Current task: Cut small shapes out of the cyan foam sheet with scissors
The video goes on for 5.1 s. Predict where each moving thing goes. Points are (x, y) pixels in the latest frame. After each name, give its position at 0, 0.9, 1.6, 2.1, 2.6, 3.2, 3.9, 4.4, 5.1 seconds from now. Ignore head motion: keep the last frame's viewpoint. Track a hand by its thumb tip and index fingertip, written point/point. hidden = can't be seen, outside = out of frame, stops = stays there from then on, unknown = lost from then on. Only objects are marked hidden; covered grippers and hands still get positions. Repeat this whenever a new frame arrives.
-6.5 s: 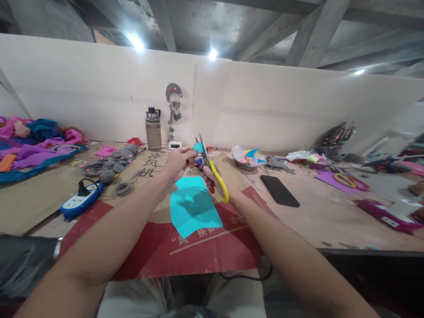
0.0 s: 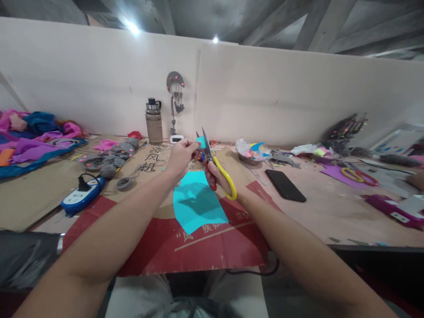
left hand: (204, 141)/(196, 149) (202, 141)/(195, 147) (201, 141)/(195, 147) (201, 142)/(197, 146) (200, 141)/(197, 146) (200, 141)/(197, 144) (207, 142)/(200, 147) (208, 143)/(201, 149) (200, 139)/(191, 139)

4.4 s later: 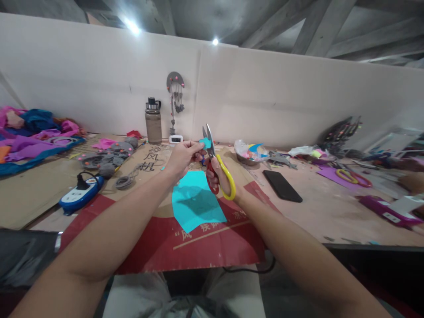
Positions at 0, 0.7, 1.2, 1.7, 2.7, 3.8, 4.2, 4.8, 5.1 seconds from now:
small cyan foam piece: (205, 143) (196, 139) (195, 140) (197, 142) (197, 142) (196, 142) (197, 143) (200, 145) (202, 145)
left hand: (207, 143)/(201, 149) (200, 139)/(191, 139) (197, 142)/(194, 142) (198, 144)/(196, 144) (198, 145)/(195, 145) (199, 145)/(194, 145) (199, 141)/(194, 144) (203, 143)/(195, 149) (205, 144)/(197, 152)
right hand: (212, 156)/(207, 166) (209, 157)/(205, 166) (208, 160)/(203, 168) (206, 160)/(204, 168) (206, 159)/(203, 168) (205, 160)/(203, 169) (203, 160)/(202, 168) (207, 158)/(203, 167) (209, 157)/(204, 167)

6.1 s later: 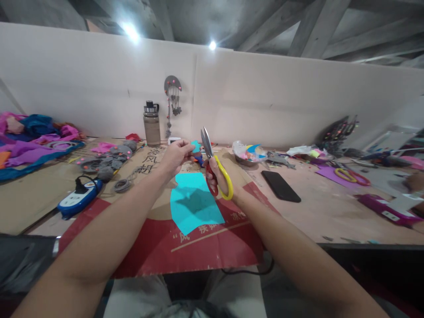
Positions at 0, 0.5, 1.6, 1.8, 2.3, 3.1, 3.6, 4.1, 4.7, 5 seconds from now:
scissors with yellow and red handles: (213, 161) (208, 162) (206, 164) (205, 164) (205, 164) (205, 165) (206, 165) stops
right hand: (210, 156)/(205, 166) (206, 160)/(201, 168) (204, 162)/(202, 172) (202, 163)/(201, 172) (204, 163)/(201, 172) (202, 163)/(202, 173) (202, 162)/(200, 171) (204, 161)/(201, 170) stops

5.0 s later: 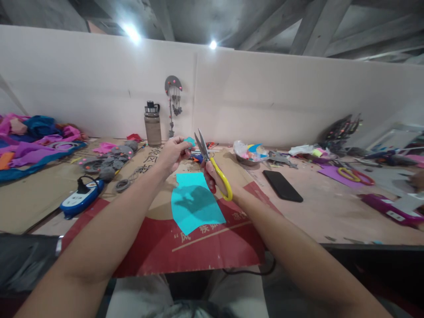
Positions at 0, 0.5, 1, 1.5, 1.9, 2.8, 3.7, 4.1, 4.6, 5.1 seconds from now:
small cyan foam piece: (190, 141) (192, 144) (193, 143) (193, 143) (194, 145) (198, 146) (194, 144) stops
left hand: (196, 144)/(189, 144) (195, 148)/(190, 148) (197, 148)/(191, 149) (198, 148)/(191, 148) (196, 144)/(191, 147) (203, 146)/(194, 151) (200, 146)/(190, 148) (196, 145)/(189, 145) (194, 147)/(188, 147) (194, 147)/(188, 148)
right hand: (207, 160)/(203, 169) (205, 162)/(203, 171) (205, 163)/(202, 171) (204, 163)/(202, 171) (202, 163)/(203, 171) (208, 158)/(203, 169) (209, 158)/(203, 167) (208, 159)/(203, 167) (204, 161)/(207, 174) (199, 164)/(203, 172)

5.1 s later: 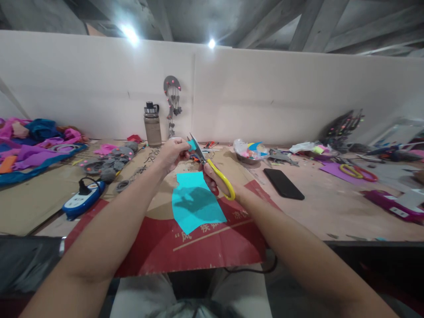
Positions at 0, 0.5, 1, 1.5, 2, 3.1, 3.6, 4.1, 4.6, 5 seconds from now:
left hand: (194, 147)/(188, 148) (195, 148)/(188, 149) (194, 142)/(189, 145) (197, 145)/(191, 148) (202, 148)/(195, 154) (193, 146)/(187, 145) stops
right hand: (199, 164)/(203, 172) (199, 164)/(203, 171) (200, 163)/(204, 172) (204, 159)/(203, 168) (206, 158)/(204, 168) (206, 157)/(205, 167) (204, 162)/(204, 172) stops

